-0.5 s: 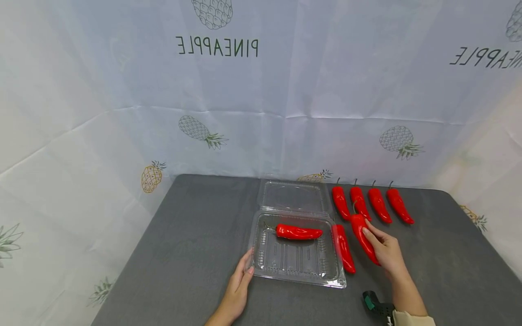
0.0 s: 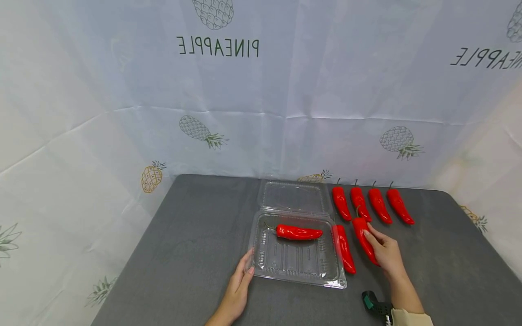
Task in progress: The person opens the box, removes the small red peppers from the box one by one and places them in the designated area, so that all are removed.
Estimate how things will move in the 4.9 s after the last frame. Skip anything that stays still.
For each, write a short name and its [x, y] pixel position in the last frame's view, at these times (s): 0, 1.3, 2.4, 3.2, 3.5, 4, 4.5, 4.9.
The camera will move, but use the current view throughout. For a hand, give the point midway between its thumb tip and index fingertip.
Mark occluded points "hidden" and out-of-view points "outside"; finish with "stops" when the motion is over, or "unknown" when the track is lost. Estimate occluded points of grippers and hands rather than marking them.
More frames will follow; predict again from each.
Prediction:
right hand: [370, 229] [367, 234] [365, 227] [338, 216] [329, 215] [314, 215] [298, 223] [293, 233]

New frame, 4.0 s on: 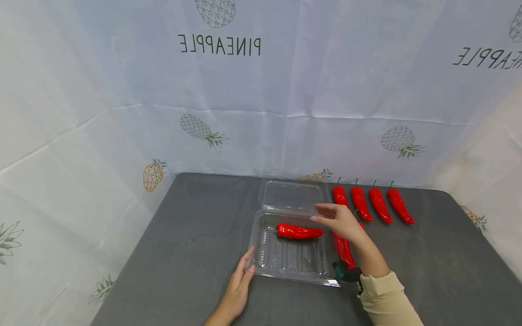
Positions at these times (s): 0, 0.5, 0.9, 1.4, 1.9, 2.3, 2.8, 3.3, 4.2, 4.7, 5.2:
red pepper: [299, 233] [299, 233] [296, 232] [296, 236] [295, 236] [293, 232] [299, 226] [317, 223] [361, 223] [374, 230] [384, 237]
right hand: [314, 214] [298, 222] [294, 232] [293, 240] [291, 240] [287, 235] [296, 224] [317, 220] [367, 219] [385, 226] [396, 232]

